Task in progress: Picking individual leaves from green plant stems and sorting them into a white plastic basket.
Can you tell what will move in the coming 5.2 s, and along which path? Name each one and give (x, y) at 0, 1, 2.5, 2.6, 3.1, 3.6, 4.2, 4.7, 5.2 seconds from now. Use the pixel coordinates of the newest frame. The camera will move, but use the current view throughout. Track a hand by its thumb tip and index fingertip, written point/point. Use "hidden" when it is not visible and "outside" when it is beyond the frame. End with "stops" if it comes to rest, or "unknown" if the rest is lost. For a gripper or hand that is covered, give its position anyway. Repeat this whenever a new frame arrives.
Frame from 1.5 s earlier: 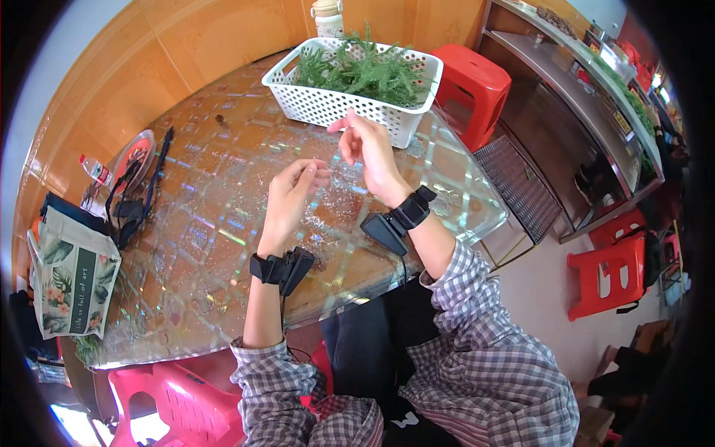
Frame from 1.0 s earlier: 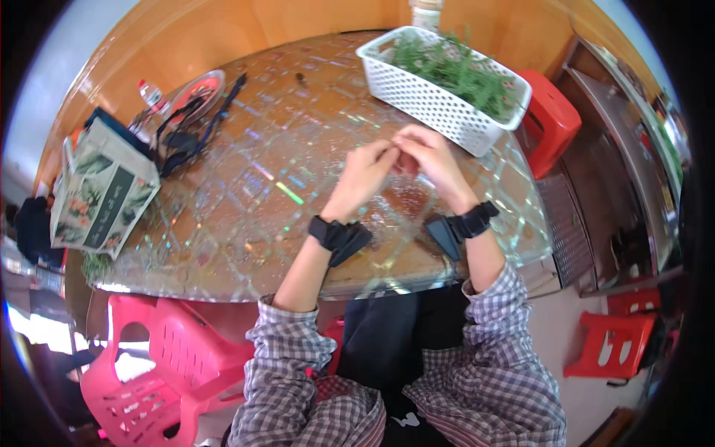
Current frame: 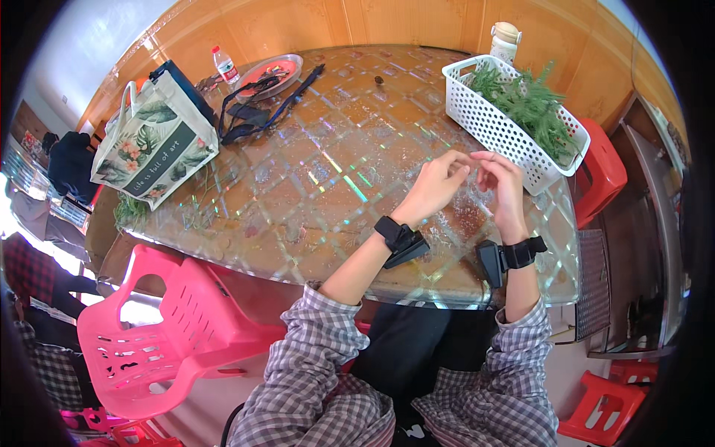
green leafy sprig: (534, 103) (409, 110) (397, 120) (407, 114) (488, 127) (478, 99) (490, 94) (513, 99) (530, 102)
left hand: (466, 170)/(468, 168) (459, 168)/(466, 154) (445, 160)/(449, 146) (444, 158)/(448, 148) (468, 166)/(469, 147) (469, 157)/(468, 128) (470, 158)/(473, 138) (462, 158)/(465, 157) (461, 161)/(465, 162)
right hand: (488, 160)/(475, 153) (465, 168)/(452, 165) (458, 159)/(453, 161) (454, 164)/(450, 164) (459, 166)/(450, 166) (460, 166)/(455, 165) (470, 163)/(466, 155) (500, 153)/(498, 140) (514, 155)/(514, 143)

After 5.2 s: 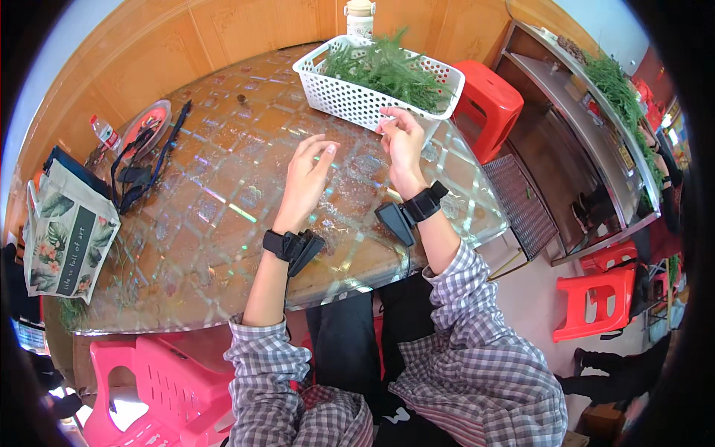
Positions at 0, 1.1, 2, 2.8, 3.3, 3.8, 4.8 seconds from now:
green leafy sprig: (385, 65) (404, 73) (400, 73) (398, 70) (393, 66) (390, 75) hidden
left hand: (330, 148)/(336, 147) (333, 156)/(337, 152) (335, 157)/(338, 153) (335, 156)/(336, 151) (371, 167)/(364, 156) (390, 180)/(383, 164) (238, 206)/(239, 204)
right hand: (384, 121)/(381, 110) (379, 121)/(376, 112) (380, 122)/(376, 117) (383, 118)/(379, 111) (388, 117)/(385, 114) (394, 111)/(407, 104) (432, 119)/(430, 101)

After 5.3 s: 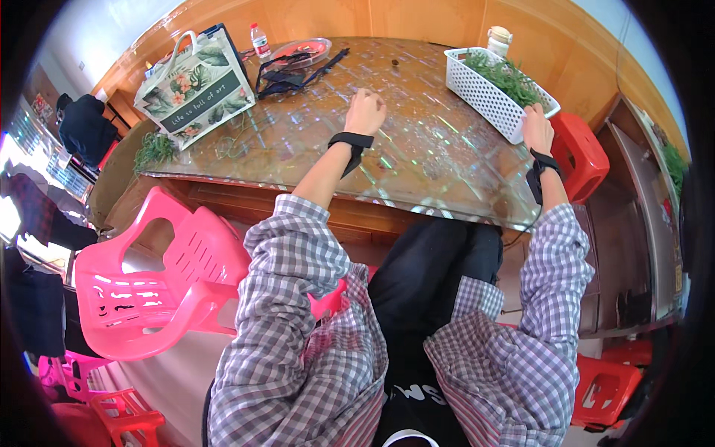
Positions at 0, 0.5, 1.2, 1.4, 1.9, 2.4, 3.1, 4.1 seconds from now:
white perforated plastic basket: (497, 95) (475, 92) (443, 94) (442, 94) (459, 68) (458, 76) (453, 93) (446, 96)
green leafy sprig: hidden hidden hidden hidden hidden (493, 73) (444, 72) (436, 84)
left hand: (382, 108)/(380, 106) (404, 102)/(402, 93) (388, 98)/(387, 78) (391, 95)/(383, 80) (400, 75)/(397, 64) (395, 74)/(394, 62) (398, 82)/(390, 68) (393, 98)/(386, 84)
right hand: (522, 118)/(526, 115) (504, 115)/(508, 112) (504, 108)/(506, 106) (502, 110)/(503, 108) (516, 101)/(520, 102) (516, 98)/(521, 96) (509, 96)/(513, 95) (455, 97)/(454, 90)

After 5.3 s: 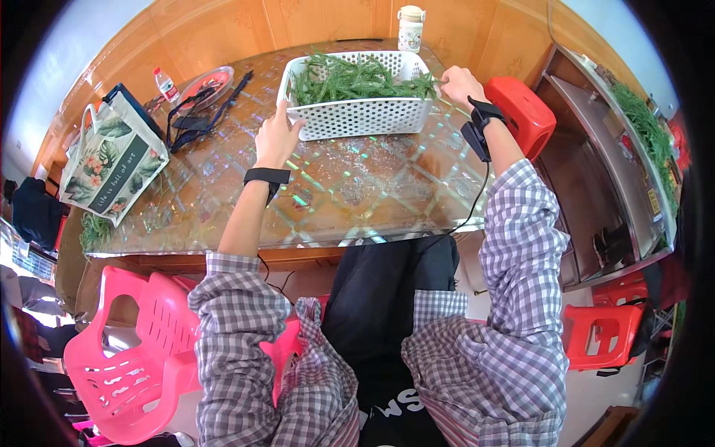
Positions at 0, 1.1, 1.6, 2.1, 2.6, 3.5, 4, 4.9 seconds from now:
white perforated plastic basket: (357, 99) (358, 99) (358, 98) (359, 97) (353, 99) (398, 76) (390, 57) (384, 61)
green leafy sprig: (411, 88) (398, 52) (393, 78) (398, 82) hidden hidden hidden hidden
left hand: (302, 123)/(287, 108) (300, 121)/(284, 109) (302, 122)/(288, 109) (307, 122)/(294, 108) (307, 119)/(292, 102) (294, 135)/(282, 113) (300, 136)/(298, 127) (319, 135)/(318, 127)
right hand: (447, 85)/(443, 77) (429, 46)/(431, 43) (426, 50)/(428, 52) (419, 67)/(425, 69) (403, 111)/(409, 102) (425, 77)/(428, 72) (420, 67)/(424, 63) (423, 67)/(425, 62)

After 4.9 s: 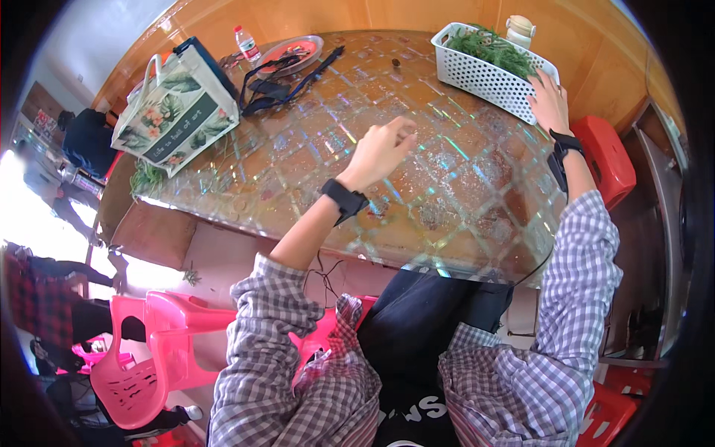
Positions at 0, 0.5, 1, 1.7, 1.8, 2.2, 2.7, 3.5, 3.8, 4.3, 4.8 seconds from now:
white perforated plastic basket: (493, 74) (499, 91) stops
green leafy sprig: hidden hidden hidden (521, 66) (524, 68) (534, 75) (528, 82) (453, 151) (447, 146) (470, 143) (485, 145)
left hand: (410, 138)/(411, 128) (414, 136)/(425, 127) (372, 135)/(390, 131) (385, 144)/(398, 140) (388, 145)/(402, 142) (402, 160)/(415, 158) (430, 176)/(443, 171) (458, 199)/(464, 190) stops
right hand: (530, 91)/(533, 85) (517, 166)/(521, 173) (541, 128)/(544, 127) (558, 107)/(555, 100) (560, 107)/(556, 102) (552, 123)/(548, 124) (533, 149)/(526, 142) (453, 223)/(448, 221) (453, 226)/(444, 226) stops

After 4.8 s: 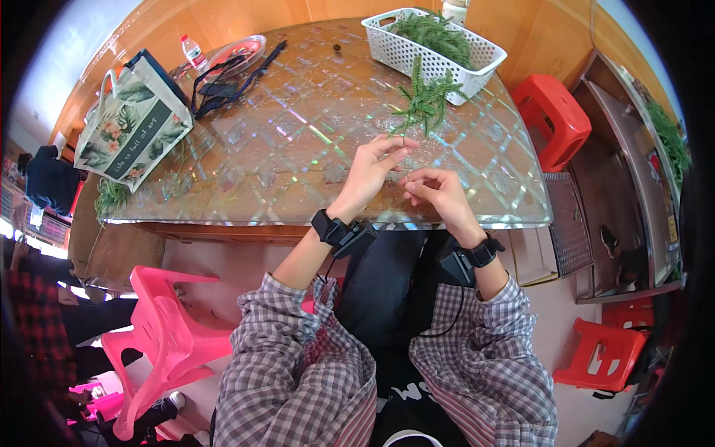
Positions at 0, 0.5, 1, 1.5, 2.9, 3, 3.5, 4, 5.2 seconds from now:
green leafy sprig: (425, 101) (424, 100) (415, 98) (410, 98) (419, 107) (399, 114) (381, 106) (445, 114) (394, 113)
left hand: (403, 152)/(412, 145) (404, 151)/(414, 145) (404, 149)/(413, 143) (406, 149)/(414, 146) (404, 149)/(415, 145) (402, 151)/(414, 146) (404, 153)/(418, 148) (415, 168)/(423, 154) (405, 151)/(411, 143)

